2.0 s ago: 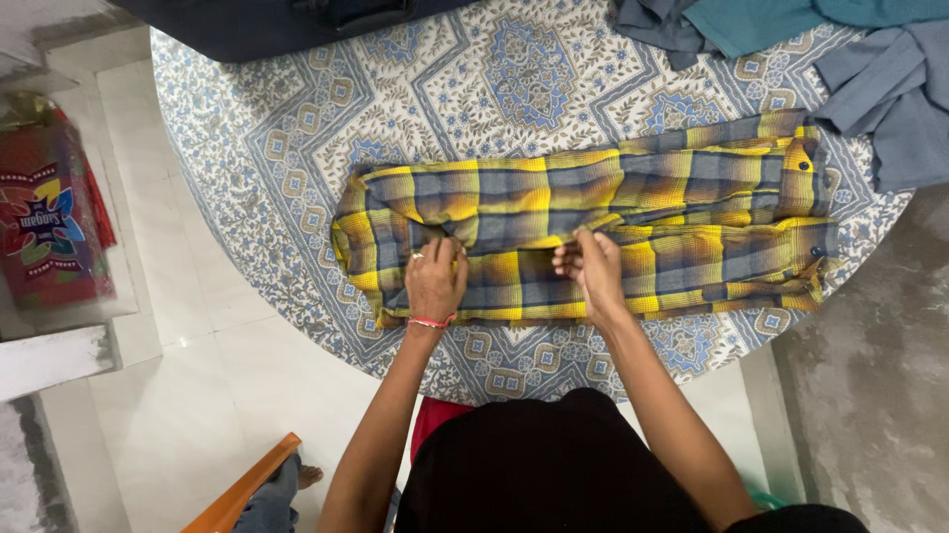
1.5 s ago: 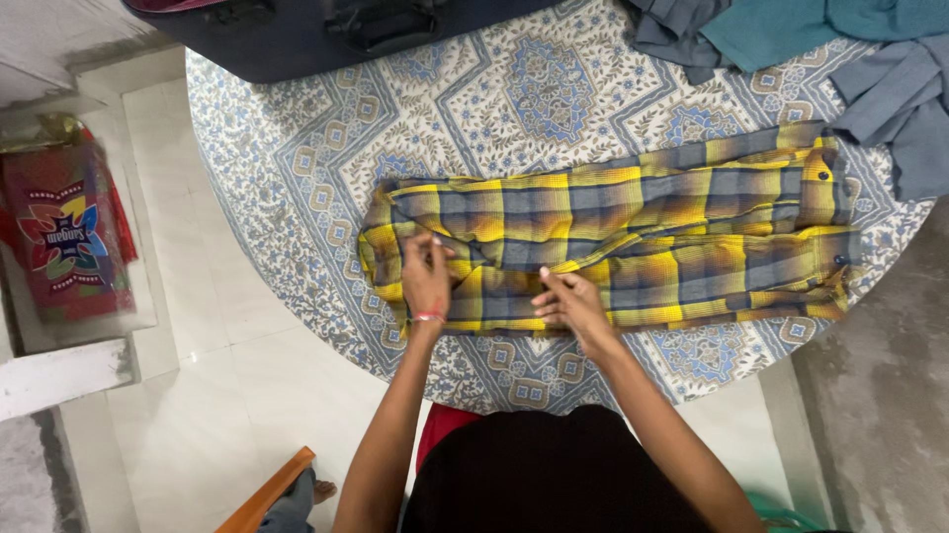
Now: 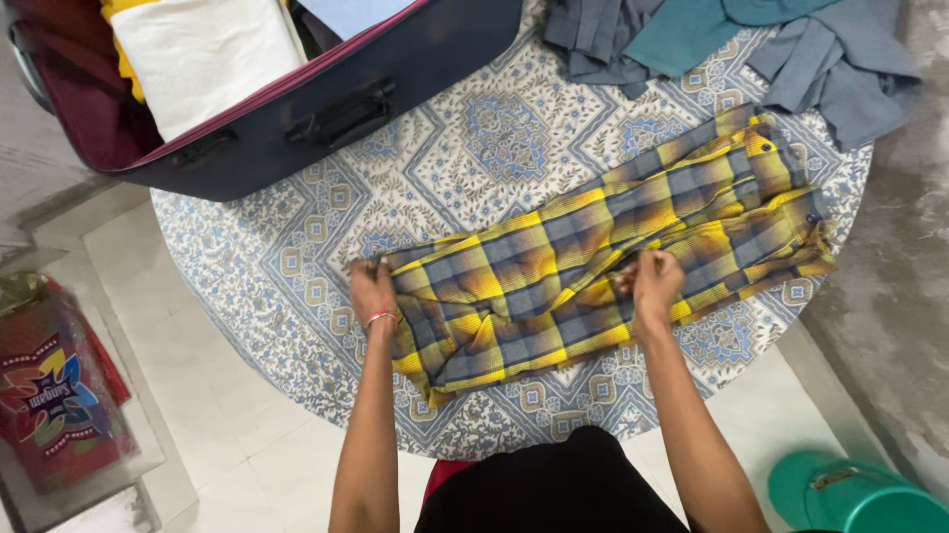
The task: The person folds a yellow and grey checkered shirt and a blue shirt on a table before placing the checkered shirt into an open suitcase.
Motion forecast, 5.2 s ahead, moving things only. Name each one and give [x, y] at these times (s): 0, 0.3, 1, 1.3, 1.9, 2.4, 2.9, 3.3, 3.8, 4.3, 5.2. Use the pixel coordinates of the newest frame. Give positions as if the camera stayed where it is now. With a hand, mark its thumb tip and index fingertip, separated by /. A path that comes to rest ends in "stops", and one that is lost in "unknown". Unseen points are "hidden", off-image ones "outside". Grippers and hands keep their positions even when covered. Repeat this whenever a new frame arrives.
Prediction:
left hand: [384, 260]/[370, 265] [416, 262]/[393, 258] [526, 308]/[546, 267] [528, 319]/[539, 272] [543, 262]/[516, 226] [542, 266]/[509, 231] [375, 275]/[345, 273] [363, 265]/[352, 274] [445, 246]/[408, 237] [423, 274]/[403, 255] [378, 271]/[385, 283]
right hand: [645, 248]/[641, 256] [667, 238]/[664, 247] [759, 171]/[763, 180] [740, 195]/[744, 206] [745, 148]/[748, 142] [678, 193]/[693, 154] [699, 162]/[707, 137] [711, 114]/[730, 105] [656, 163]/[685, 140] [575, 231]/[594, 185] [519, 327]/[522, 306]

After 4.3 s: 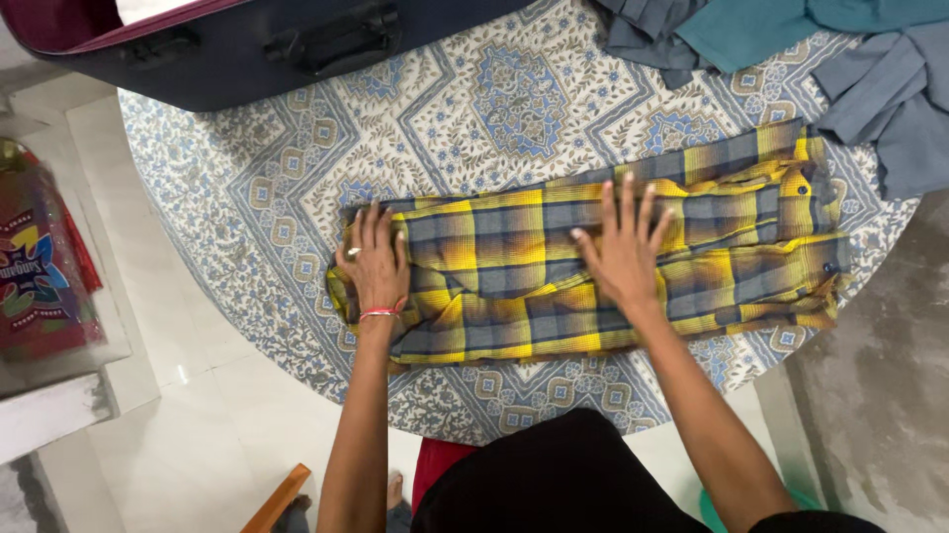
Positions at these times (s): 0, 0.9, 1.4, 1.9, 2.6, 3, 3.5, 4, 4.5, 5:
yellow and grey checkered shirt: [586, 264] [580, 270] [597, 266] [604, 254] [597, 255] [591, 253] [573, 260] [575, 262] [546, 275] [527, 271]
left hand: [403, 236]/[385, 211] [358, 221]/[364, 236] [462, 248]/[436, 200] [453, 242]/[425, 193] [520, 259]/[482, 210] [574, 258]/[559, 203] [653, 272]/[665, 220] [698, 275]/[704, 227] [626, 253]/[627, 224] [588, 249]/[592, 261]
right hand: [575, 227]/[609, 180] [491, 316]/[500, 293] [565, 242]/[592, 200] [658, 225]/[684, 190] [722, 204]/[754, 166] [759, 207]/[843, 187] [745, 217]/[809, 204] [786, 214]/[801, 196] [665, 246]/[685, 220] [602, 276]/[593, 252]

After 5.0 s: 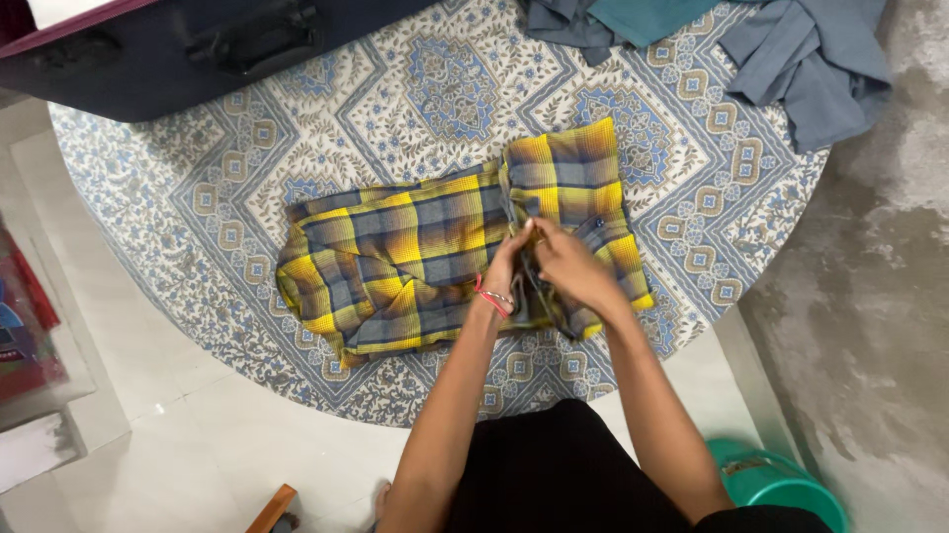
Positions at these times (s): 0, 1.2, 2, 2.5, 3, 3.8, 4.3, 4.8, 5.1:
yellow and grey checkered shirt: [472, 249] [463, 257] stops
left hand: [528, 223]/[537, 235] [460, 231]/[454, 232] [442, 202]/[431, 196] [480, 290]/[474, 277] [477, 291]/[453, 289] [501, 306]/[465, 300] [477, 297]/[477, 291] [470, 277]/[465, 276] [475, 257]/[459, 248]
right hand: [539, 245]/[530, 224] [521, 257]/[532, 220] [558, 184]/[570, 162] [520, 260]/[518, 244] [505, 291]/[512, 283] [509, 308]/[510, 299] [523, 304]/[512, 298] [525, 305]/[515, 298] [509, 290]/[507, 262]

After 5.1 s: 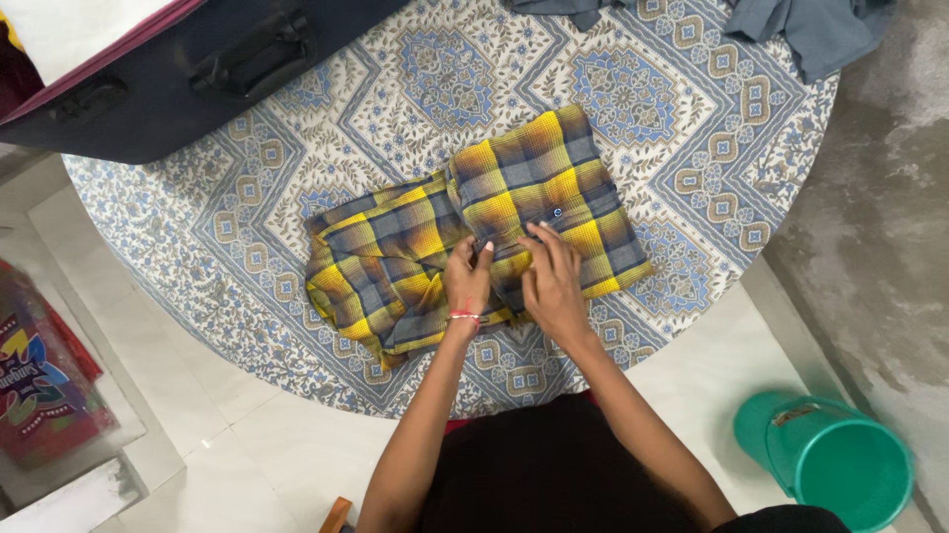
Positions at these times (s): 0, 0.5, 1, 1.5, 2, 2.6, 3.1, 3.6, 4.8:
yellow and grey checkered shirt: [474, 240] [474, 238] [469, 241] [477, 240] [541, 243] [498, 239] [484, 245] [475, 251] [466, 248]
left hand: [491, 243]/[473, 237] [520, 247]/[494, 211] [508, 242]/[471, 209] [514, 246]/[479, 208] [572, 257]/[561, 212] [440, 254]/[464, 225] [438, 265]/[436, 243] [406, 284]/[393, 250] [464, 226]/[432, 180]
right hand: [531, 268]/[524, 240] [518, 263]/[510, 225] [577, 207]/[610, 174] [585, 217]/[586, 189] [602, 240]/[606, 179] [465, 246]/[482, 192] [495, 239]/[515, 202] [462, 268]/[483, 218] [487, 196]/[488, 159]

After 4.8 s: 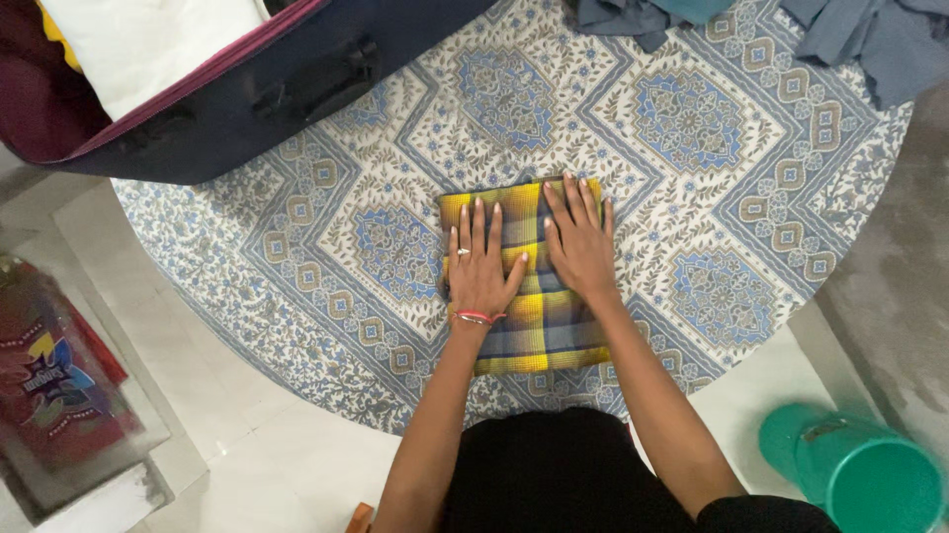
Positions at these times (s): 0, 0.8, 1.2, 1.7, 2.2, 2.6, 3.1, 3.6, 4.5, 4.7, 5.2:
yellow and grey checkered shirt: [526, 275] [527, 276] [532, 272] [528, 270] [519, 275] [513, 297] [451, 312] [414, 323] [382, 273] [350, 264] [329, 262]
left hand: [525, 254]/[494, 207] [522, 301]/[494, 261] [523, 311]/[495, 284] [545, 331]/[541, 332] [541, 323]/[531, 320] [487, 339]/[466, 325] [403, 348]/[395, 320] [354, 347]/[355, 315] [311, 287]/[313, 255] [272, 273]/[284, 240] [243, 266]/[261, 239]
right hand: [549, 223]/[550, 185] [540, 299]/[544, 262] [552, 289]/[565, 246] [536, 241]/[548, 188] [522, 237]/[545, 182] [555, 275]/[555, 243] [511, 311]/[516, 294] [472, 336]/[494, 314] [437, 301]/[469, 283] [405, 292]/[447, 280] [382, 296]/[428, 289]

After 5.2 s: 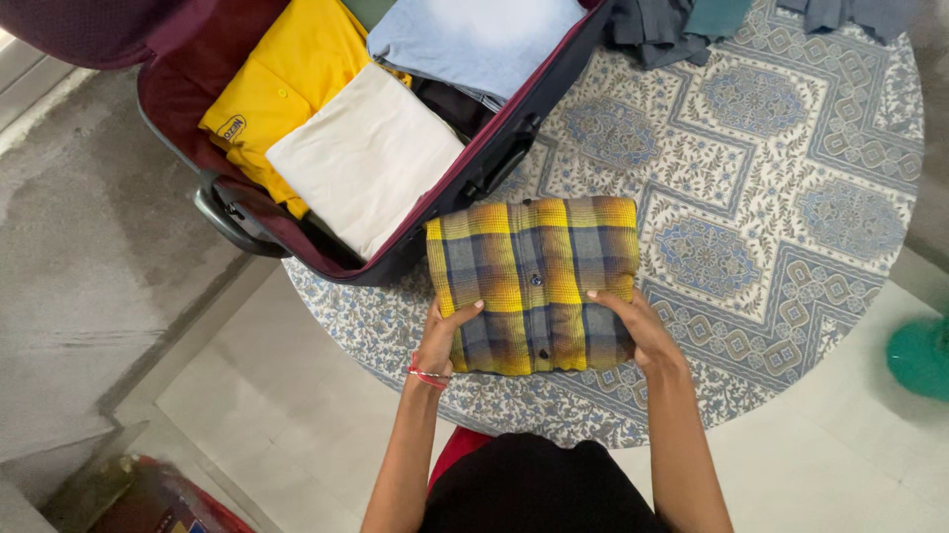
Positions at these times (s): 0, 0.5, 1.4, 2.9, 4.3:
yellow and grey checkered shirt: [535, 286] [553, 284] [334, 105] outside outside
left hand: [481, 305]/[476, 285] [492, 306]/[485, 279] [286, 165]/[292, 146] [401, 24]/outside [410, 75]/[372, 25]
right hand: [594, 295]/[606, 289] [622, 289]/[634, 267] [416, 97]/[446, 77] outside [409, 67]/[425, 18]

